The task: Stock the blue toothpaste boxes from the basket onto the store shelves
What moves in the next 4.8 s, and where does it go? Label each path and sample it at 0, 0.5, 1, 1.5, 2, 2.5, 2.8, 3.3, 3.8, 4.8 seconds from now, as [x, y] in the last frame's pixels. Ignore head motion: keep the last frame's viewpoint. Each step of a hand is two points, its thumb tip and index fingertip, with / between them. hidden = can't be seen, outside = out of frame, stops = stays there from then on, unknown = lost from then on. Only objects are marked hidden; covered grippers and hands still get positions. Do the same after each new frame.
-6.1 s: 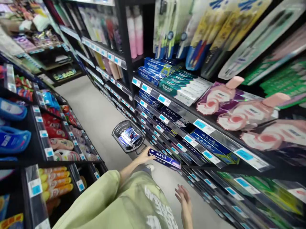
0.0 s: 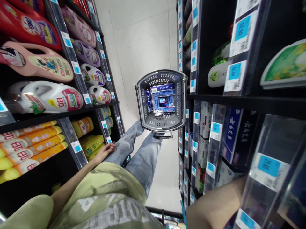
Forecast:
bright blue toothpaste box: [155, 102] [155, 102] [155, 102] [159, 98] [147, 131] [109, 169] [133, 184] outside outside outside
left hand: [115, 148]/[115, 147] [116, 147]/[117, 146] [124, 148]/[125, 147] [130, 149]/[132, 147] [122, 152]/[124, 153] [122, 166]/[127, 155] [134, 199]/[143, 172] outside outside outside/[78, 218]

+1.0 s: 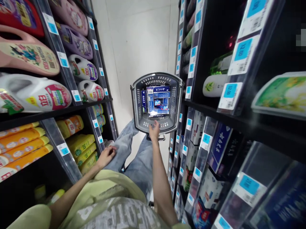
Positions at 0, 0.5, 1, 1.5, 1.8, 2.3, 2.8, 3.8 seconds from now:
bright blue toothpaste box: [151, 103] [154, 101] [141, 139] [101, 183] [125, 193] outside outside outside
left hand: [117, 152]/[117, 151] [122, 153]/[125, 150] [114, 157]/[116, 157] [115, 180]/[119, 164] [125, 210]/[136, 182] outside outside outside
right hand: [151, 125]/[156, 121] [150, 109]/[155, 107] [146, 146]/[142, 145] [94, 219]/[103, 203] outside/[138, 227] outside outside outside

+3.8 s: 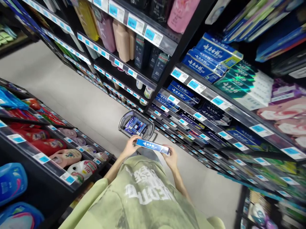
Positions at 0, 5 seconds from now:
bright blue toothpaste box: [152, 146] [165, 103]
left hand: [142, 144]/[141, 138] [178, 109]/[181, 103]

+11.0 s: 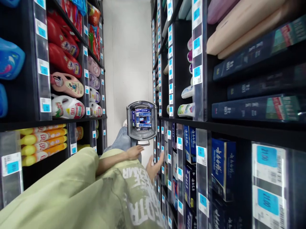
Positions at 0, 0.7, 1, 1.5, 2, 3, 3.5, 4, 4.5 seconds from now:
red and blue Colgate toothpaste box: hidden [149, 117] [149, 118] [144, 120] [144, 127] [123, 149] [157, 227] [151, 217] [143, 203]
left hand: [142, 154]/[146, 149] [125, 143]/[123, 137] [122, 140]/[122, 131] [119, 141]/[120, 132] [115, 134]/[114, 133] [128, 153]/[126, 147] [139, 209]/[154, 205] [138, 205]/[149, 199] [132, 197]/[138, 184]
right hand: [154, 156]/[164, 153] [142, 133]/[145, 132] [147, 122]/[152, 121] [142, 125]/[145, 126] [145, 133]/[143, 133] [133, 170]/[136, 167] [165, 225]/[161, 212] [162, 215]/[158, 209] [156, 201]/[152, 196]

